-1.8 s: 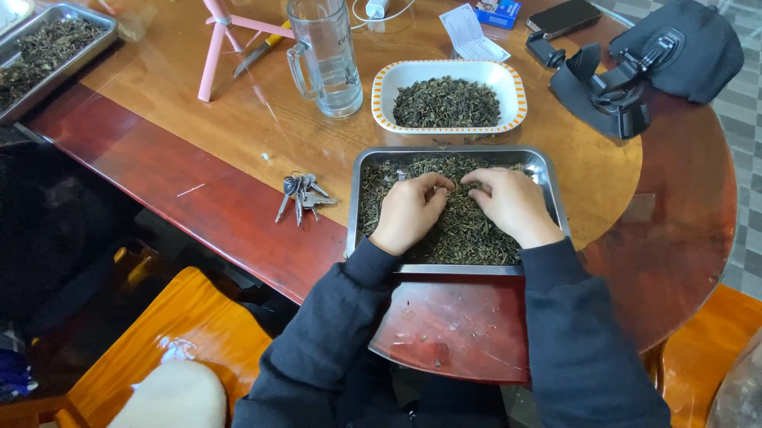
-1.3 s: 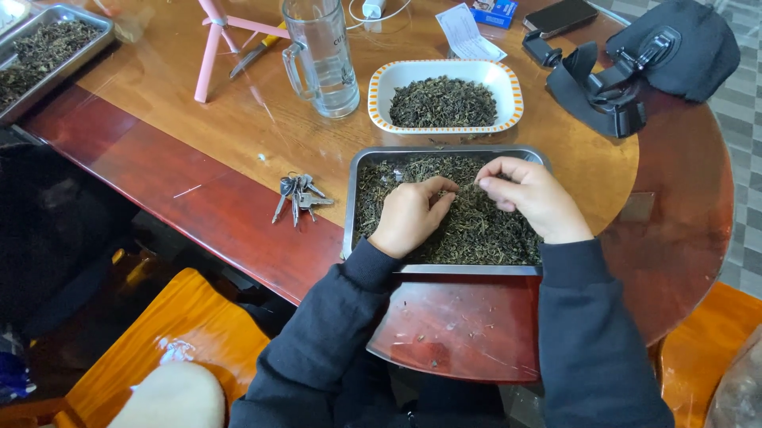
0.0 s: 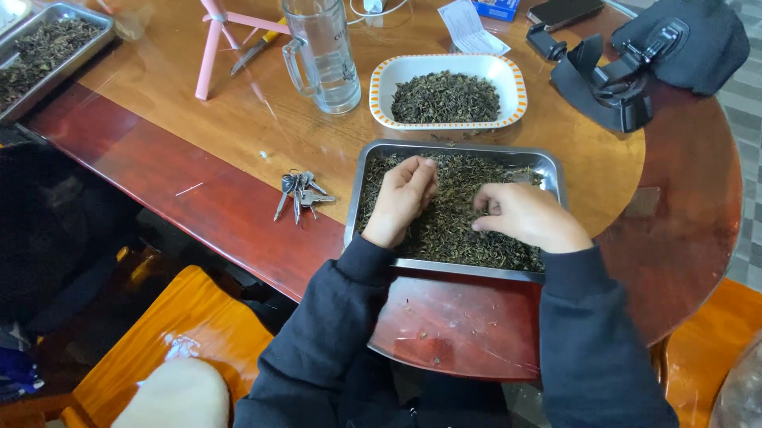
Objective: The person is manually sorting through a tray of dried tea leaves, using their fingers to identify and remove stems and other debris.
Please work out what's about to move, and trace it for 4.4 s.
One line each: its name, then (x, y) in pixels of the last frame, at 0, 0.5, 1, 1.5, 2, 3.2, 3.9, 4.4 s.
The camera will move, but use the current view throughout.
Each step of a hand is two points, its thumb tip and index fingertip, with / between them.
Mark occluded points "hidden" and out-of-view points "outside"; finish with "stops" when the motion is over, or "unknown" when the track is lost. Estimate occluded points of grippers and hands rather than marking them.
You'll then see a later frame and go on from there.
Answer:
left hand: (430, 160)/(438, 178) (429, 158)/(436, 177) (377, 145)/(384, 155) (374, 144)/(381, 155) (376, 142)/(383, 154) (409, 162)/(407, 163) (378, 144)/(379, 145) (411, 142)/(404, 145)
right hand: (473, 219)/(480, 211) (522, 167)/(522, 164) (462, 161)/(464, 156) (452, 189)/(449, 194) (487, 184)/(480, 182) (503, 157)/(499, 153) (484, 196)/(483, 194) (491, 183)/(490, 181)

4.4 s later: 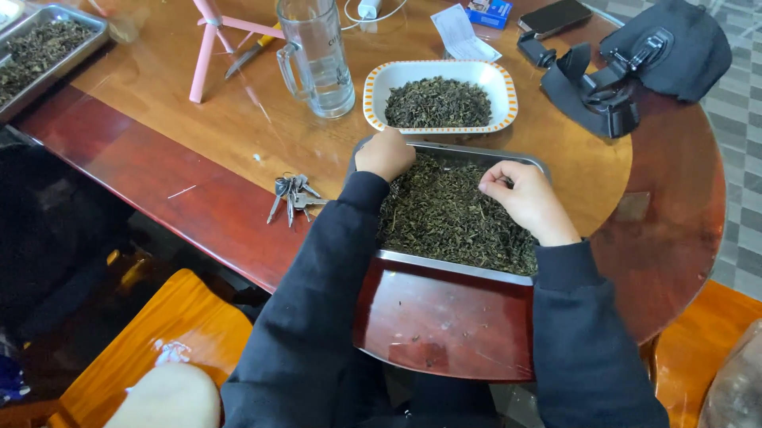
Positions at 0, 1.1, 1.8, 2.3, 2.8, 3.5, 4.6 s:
left hand: (405, 148)/(398, 151) (452, 192)/(454, 190) (417, 189)/(422, 188) (434, 201)/(439, 195) (433, 197)/(429, 197) (403, 154)/(411, 177) (409, 169)/(407, 186)
right hand: (483, 189)/(482, 186) (482, 182)/(479, 181) (452, 200)/(450, 203) (483, 168)/(472, 166) (506, 162)/(492, 161) (433, 194)/(426, 188) (449, 163)/(444, 160)

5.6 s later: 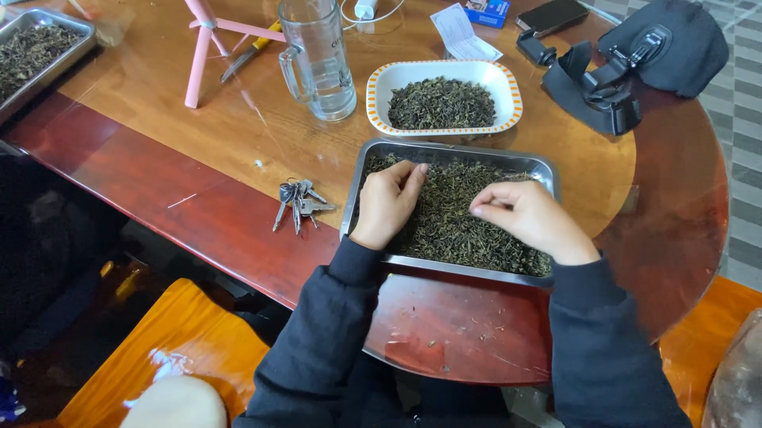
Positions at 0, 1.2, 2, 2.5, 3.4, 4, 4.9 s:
left hand: (420, 166)/(423, 181) (427, 179)/(429, 177) (388, 163)/(389, 158) (390, 163)/(395, 158) (447, 172)/(448, 175) (439, 187)/(438, 184) (429, 174)/(423, 183)
right hand: (474, 208)/(468, 210) (514, 168)/(502, 174) (498, 218)/(500, 220) (494, 215)/(496, 216) (532, 151)/(519, 160) (526, 152)/(511, 160) (461, 227)/(459, 226)

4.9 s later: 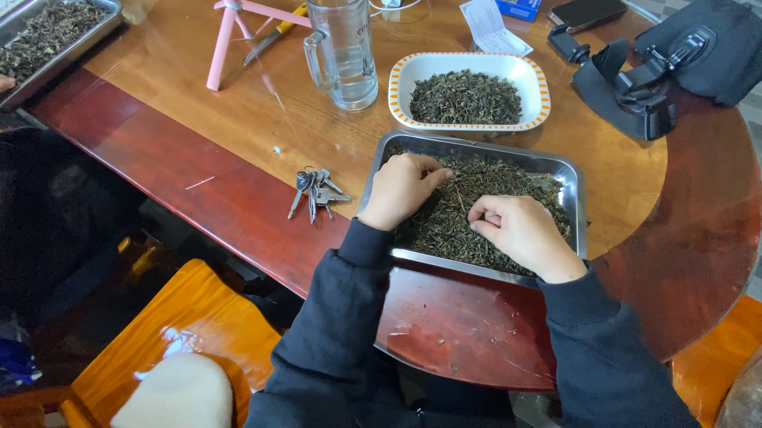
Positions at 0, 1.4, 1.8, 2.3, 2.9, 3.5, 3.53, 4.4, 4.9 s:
left hand: (448, 169)/(441, 179) (436, 183)/(439, 181) (468, 197)/(472, 194) (474, 215)/(478, 211) (446, 162)/(444, 158) (439, 152)/(442, 158) (437, 152)/(441, 157) (426, 152)/(430, 154) (393, 140)/(398, 141)
right hand: (478, 226)/(475, 225) (514, 182)/(511, 188) (488, 214)/(489, 207) (519, 173)/(516, 175) (483, 217)/(486, 221) (487, 211)/(482, 214) (495, 202)/(490, 205) (498, 43)/(490, 49) (467, 182)/(463, 163)

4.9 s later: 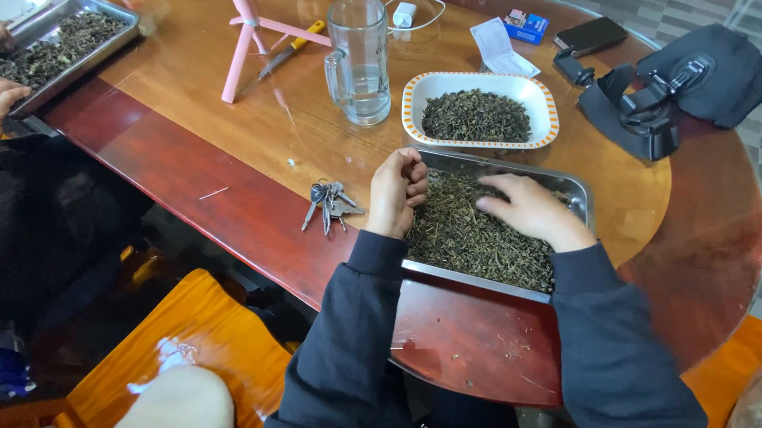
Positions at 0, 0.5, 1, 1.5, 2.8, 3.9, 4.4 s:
left hand: (411, 156)/(416, 157) (412, 158)/(416, 157) (439, 92)/(440, 91) (471, 116)/(468, 118) (420, 160)/(428, 154) (413, 162)/(423, 160) (425, 166)/(433, 167)
right hand: (483, 198)/(478, 180) (509, 227)/(498, 219) (569, 179)/(559, 174) (551, 192)/(540, 189) (462, 243)/(454, 219) (494, 232)/(492, 233) (511, 213)/(508, 209)

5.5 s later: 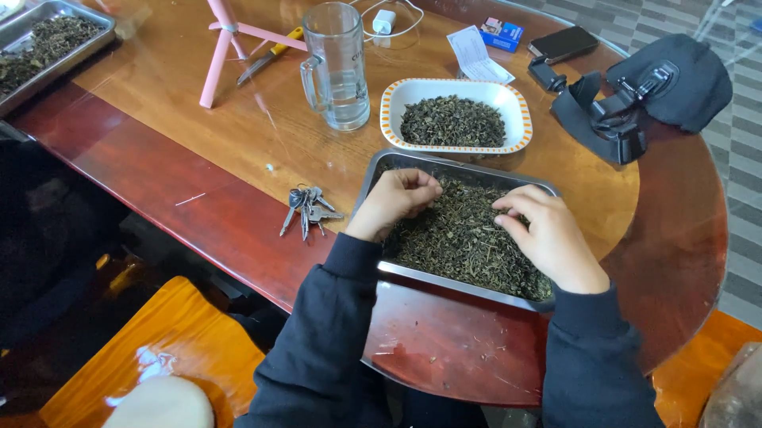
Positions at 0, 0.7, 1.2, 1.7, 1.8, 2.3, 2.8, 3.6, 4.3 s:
left hand: (439, 190)/(440, 191) (404, 167)/(416, 173) (407, 173)/(423, 170) (451, 215)/(453, 212) (454, 229)/(452, 224) (417, 210)/(415, 209) (437, 219)/(439, 219) (431, 219)/(437, 220) (467, 243)/(465, 238)
right hand: (503, 218)/(494, 211) (414, 248)/(404, 223) (472, 215)/(466, 199) (507, 200)/(496, 194) (509, 192)/(499, 186) (482, 217)/(476, 216) (490, 205)/(482, 203) (471, 205)/(469, 201) (532, 189)/(527, 183)

